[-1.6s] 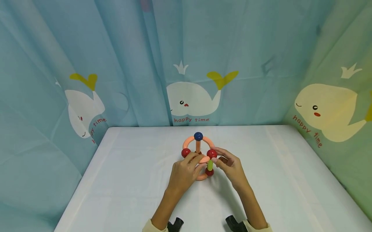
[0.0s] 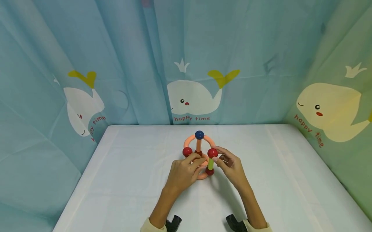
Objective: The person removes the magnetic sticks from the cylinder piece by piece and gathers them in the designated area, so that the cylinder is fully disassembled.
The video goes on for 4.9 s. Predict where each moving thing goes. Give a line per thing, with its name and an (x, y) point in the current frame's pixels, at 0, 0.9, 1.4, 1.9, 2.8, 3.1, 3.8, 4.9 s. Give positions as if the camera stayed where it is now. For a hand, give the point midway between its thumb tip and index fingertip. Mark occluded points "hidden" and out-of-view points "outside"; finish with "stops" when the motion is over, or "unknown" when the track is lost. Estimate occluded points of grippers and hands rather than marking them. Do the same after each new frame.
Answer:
curved peach magnetic stick: (202, 164) (194, 164) (194, 162) (199, 163) (209, 163) (209, 163) (210, 163) (214, 163)
red magnetic ball: (187, 151) (188, 151) (187, 152) (191, 155) (199, 159) stops
straight peach magnetic stick: hidden hidden (187, 162) (190, 165) (198, 169) stops
left hand: (212, 164) (203, 156) (196, 151) (200, 155) (207, 160) stops
right hand: (220, 153) (219, 160) (214, 171) (217, 167) (227, 165) (218, 162) (212, 163) (214, 162)

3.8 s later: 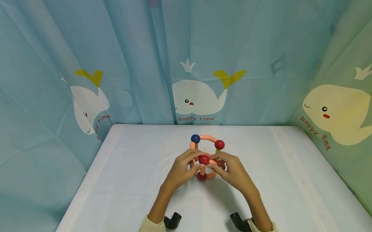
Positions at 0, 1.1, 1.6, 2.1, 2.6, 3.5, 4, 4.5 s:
curved peach magnetic stick: (214, 164) (219, 164) (227, 164) (235, 162) stops
right hand: (216, 164) (219, 163) (228, 161) (239, 154) (240, 156) (242, 154) (240, 150) (223, 161)

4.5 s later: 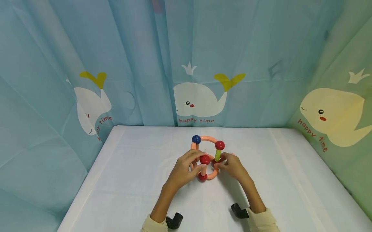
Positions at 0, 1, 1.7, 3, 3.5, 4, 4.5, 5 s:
red magnetic ball: (205, 159) (212, 160) stops
straight peach magnetic stick: (203, 170) (211, 170) stops
left hand: (214, 161) (211, 160) (210, 160) (211, 161) (212, 161) (210, 163) (209, 164) (210, 167)

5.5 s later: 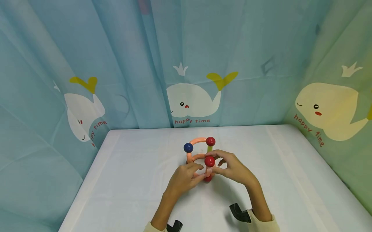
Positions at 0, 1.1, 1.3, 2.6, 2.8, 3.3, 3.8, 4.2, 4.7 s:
red magnetic ball: (209, 161) (209, 161) (209, 161) (212, 158) (220, 154) (225, 141) (219, 132) (215, 131) (215, 131)
left hand: (212, 172) (219, 171) stops
right hand: (214, 163) (215, 163) (215, 163) (219, 160) (225, 156) (231, 142) (226, 132) (222, 131) (222, 131)

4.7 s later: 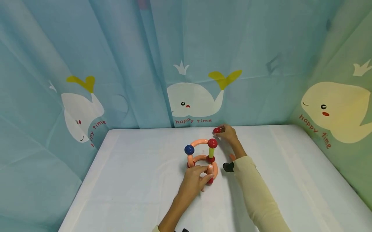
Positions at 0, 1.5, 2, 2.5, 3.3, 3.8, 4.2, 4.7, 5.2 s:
straight peach magnetic stick: (210, 171) (209, 172) (209, 172) (209, 171) (210, 171) (211, 171) (211, 171) (212, 170) (219, 166)
right hand: (224, 131) (257, 117) (223, 157) (212, 172) (214, 175) (216, 175) (216, 174) (219, 174) (223, 169)

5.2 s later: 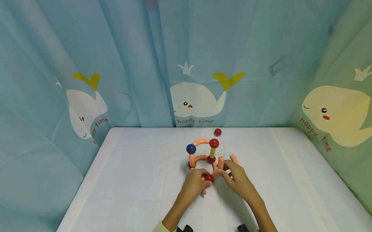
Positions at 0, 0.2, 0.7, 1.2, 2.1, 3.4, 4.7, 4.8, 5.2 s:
straight peach magnetic stick: (220, 166) (228, 164) (262, 161) (282, 165) stops
left hand: (218, 180) (218, 180) (218, 180) (218, 180) (218, 180) (223, 172) (202, 151) (204, 154) (211, 164)
right hand: (225, 169) (232, 167) (269, 160) (291, 164) (292, 166) (230, 162) (219, 167) (219, 165) (215, 160)

